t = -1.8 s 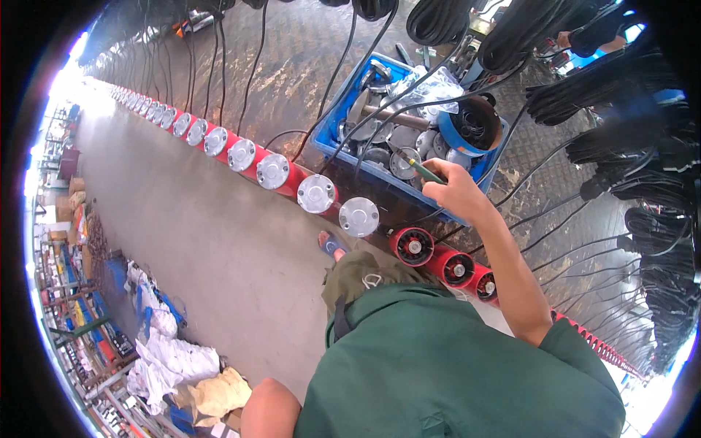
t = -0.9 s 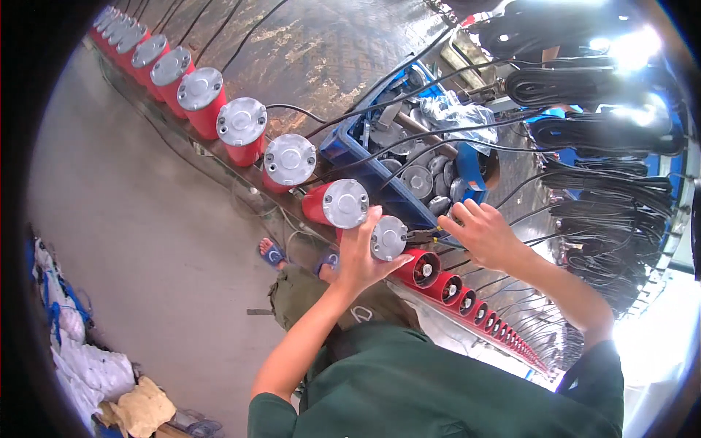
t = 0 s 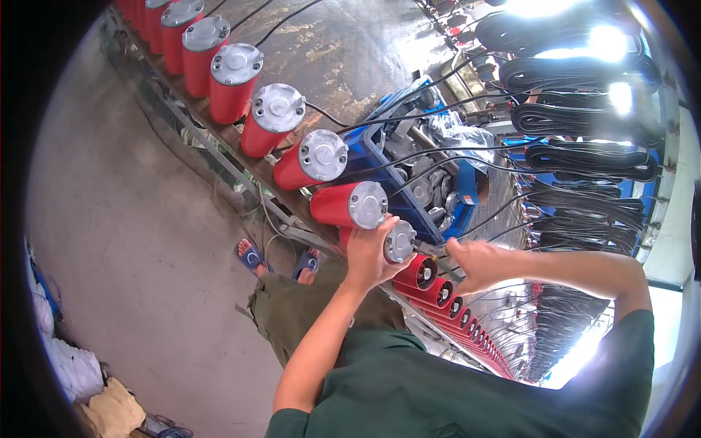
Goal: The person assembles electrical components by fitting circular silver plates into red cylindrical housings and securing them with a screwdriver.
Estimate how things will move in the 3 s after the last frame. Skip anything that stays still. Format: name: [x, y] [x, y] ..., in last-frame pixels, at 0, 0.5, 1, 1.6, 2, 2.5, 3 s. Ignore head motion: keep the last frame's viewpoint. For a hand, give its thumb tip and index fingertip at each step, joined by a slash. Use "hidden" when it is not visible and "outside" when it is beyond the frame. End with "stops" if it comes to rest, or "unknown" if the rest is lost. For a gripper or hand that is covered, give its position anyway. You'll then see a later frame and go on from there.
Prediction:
green-handled pliers: [435, 251] [437, 255] [425, 238] [424, 252] [422, 251] [409, 236] [419, 265]
right hand: [464, 272]/[455, 258] [463, 269]/[453, 255] [465, 247]/[437, 221] [463, 263]/[441, 243] [454, 278]/[444, 256] [445, 239]/[434, 227] [413, 276]/[415, 288]

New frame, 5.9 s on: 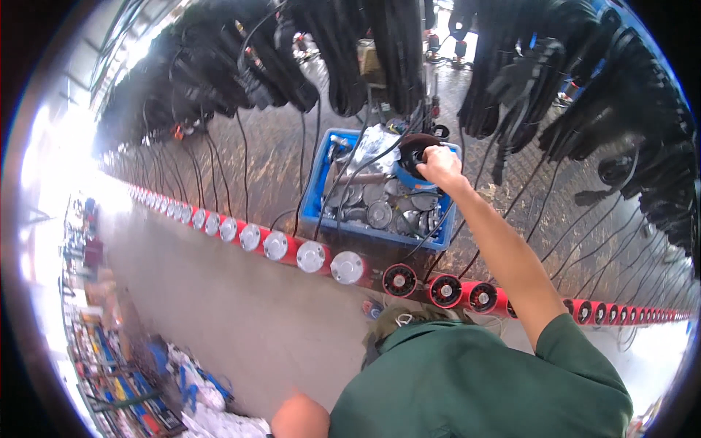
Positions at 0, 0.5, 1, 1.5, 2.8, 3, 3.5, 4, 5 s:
round silver plate: hidden hidden [351, 219] [358, 225] [367, 248] [348, 245] [369, 239] [325, 294] [361, 311]
thin black rubber ring: hidden hidden hidden [418, 158] [381, 242] [372, 254] [348, 283] [327, 309] hidden
right hand: [420, 166]/[425, 158] [414, 164]/[418, 162] [420, 165]/[420, 158] [400, 182]/[404, 175] [391, 240]/[392, 240] [370, 244]/[369, 243] [438, 232]/[433, 232] [413, 276]/[410, 265] [406, 289]/[400, 275]

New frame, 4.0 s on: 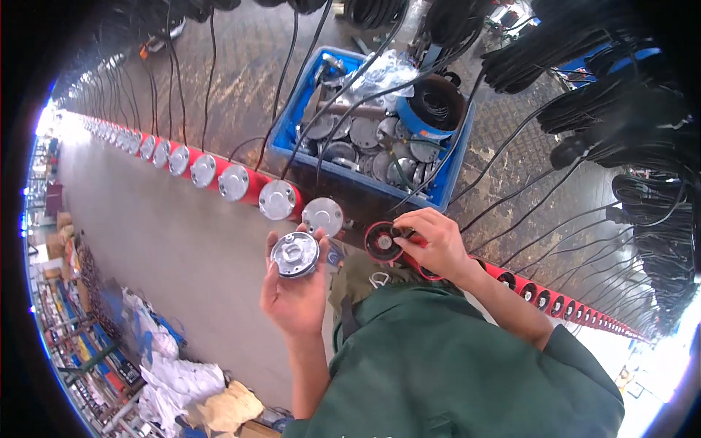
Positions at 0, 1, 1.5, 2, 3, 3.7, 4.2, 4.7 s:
round silver plate: [295, 254] [334, 275] [337, 274] [352, 275] [419, 241] [387, 244] stops
left hand: [268, 266]/[275, 230] [326, 273]/[321, 248] [327, 272]/[323, 247] [336, 274]/[338, 251] [372, 267]/[366, 245] [397, 268]/[359, 223] [395, 263]/[364, 224] [393, 264]/[367, 224]
right hand: [401, 239]/[400, 226] [389, 251]/[386, 235] [390, 253]/[386, 235] [378, 300]/[377, 271] [434, 239]/[434, 232] [398, 241]/[400, 232] [413, 244]/[410, 232] [408, 244]/[404, 235]

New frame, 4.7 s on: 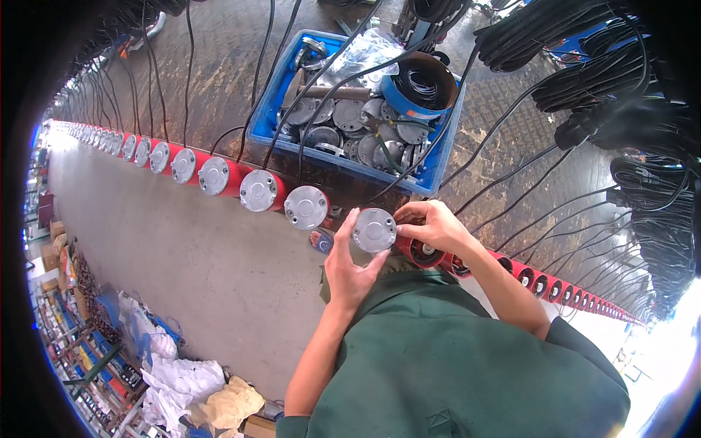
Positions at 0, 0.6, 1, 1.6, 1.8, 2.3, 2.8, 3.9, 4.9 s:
green-handled pliers: [384, 147] [384, 147] [384, 147] [384, 147] [384, 147] [384, 147] [384, 147] [446, 215] [444, 220]
round silver plate: [373, 230] [374, 230] [375, 228] [385, 233] [389, 233] [384, 231] [387, 224] [395, 228] [398, 226]
left hand: [383, 252]/[354, 211] [381, 252]/[366, 221] [382, 252]/[369, 224] [397, 242]/[361, 212] [406, 245]/[366, 209] [403, 240]/[365, 208] [395, 243]/[357, 213] [409, 239]/[380, 205] [411, 240]/[381, 204]
right hand: [398, 230]/[394, 221] [398, 230]/[394, 221] [397, 223]/[394, 216] [362, 199]/[357, 198] [373, 203]/[359, 201] [368, 200]/[359, 200] [404, 163]/[413, 122] [487, 216]/[445, 194] [471, 260]/[462, 244]

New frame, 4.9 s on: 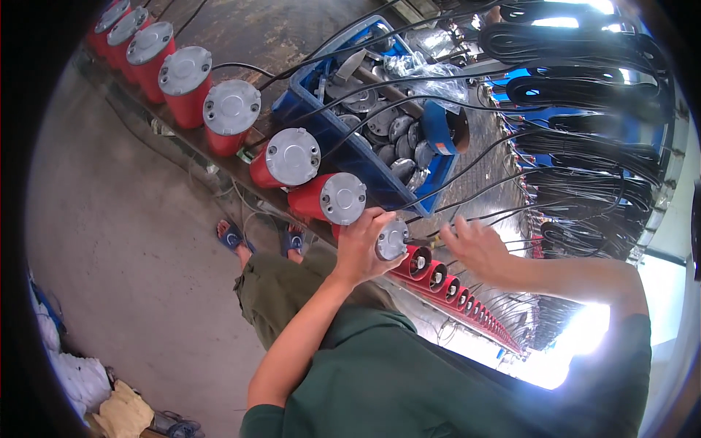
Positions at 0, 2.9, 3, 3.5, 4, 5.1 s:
green-handled pliers: [428, 241] [448, 189] hidden hidden hidden hidden
blue plastic parts crate: [370, 123] [370, 123] [370, 123] [370, 123] [370, 123] [390, 130]
round silver plate: [391, 239] [391, 238] [388, 236] [412, 242] [439, 249] [439, 249]
bunch of black power cords: hidden hidden hidden [449, 231] [463, 208] [456, 261]
left hand: [401, 254]/[394, 215] [396, 248]/[391, 215] [382, 234]/[383, 214] [472, 211]/[475, 165] [484, 230]/[479, 200] [465, 266]/[459, 268]
right hand: [454, 277]/[445, 263] [441, 225]/[436, 206] [437, 181]/[448, 152] [472, 242]/[489, 250] [469, 220]/[470, 210] [393, 159]/[376, 158]

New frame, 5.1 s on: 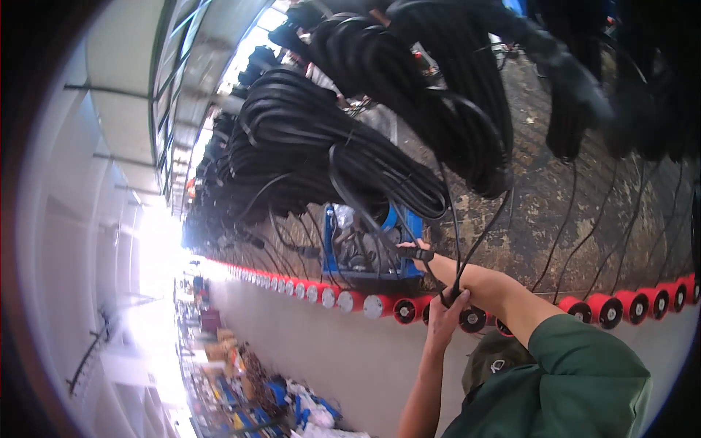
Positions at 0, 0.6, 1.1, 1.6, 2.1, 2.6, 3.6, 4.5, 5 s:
blue plastic parts crate: [372, 245] [479, 216] [599, 180] [619, 164] [592, 179] [533, 222] [546, 227] stops
bunch of black power cords: [450, 293] [447, 285] [469, 244] hidden hidden hidden hidden hidden hidden
left hand: [465, 292]/[468, 295] [456, 293]/[459, 298] [462, 263]/[443, 251] [606, 223]/[607, 191] [573, 247]/[563, 231] [516, 284]/[499, 259] [519, 286]/[514, 270] [505, 271]/[498, 269] [502, 276]/[499, 274]
right hand: [390, 253]/[404, 251] [539, 214]/[550, 210] [570, 253]/[577, 238] [649, 187]/[661, 176] [647, 183]/[648, 182] [592, 249]/[593, 237] [589, 283]/[597, 280] [576, 188]/[581, 181] [583, 178]/[582, 170]

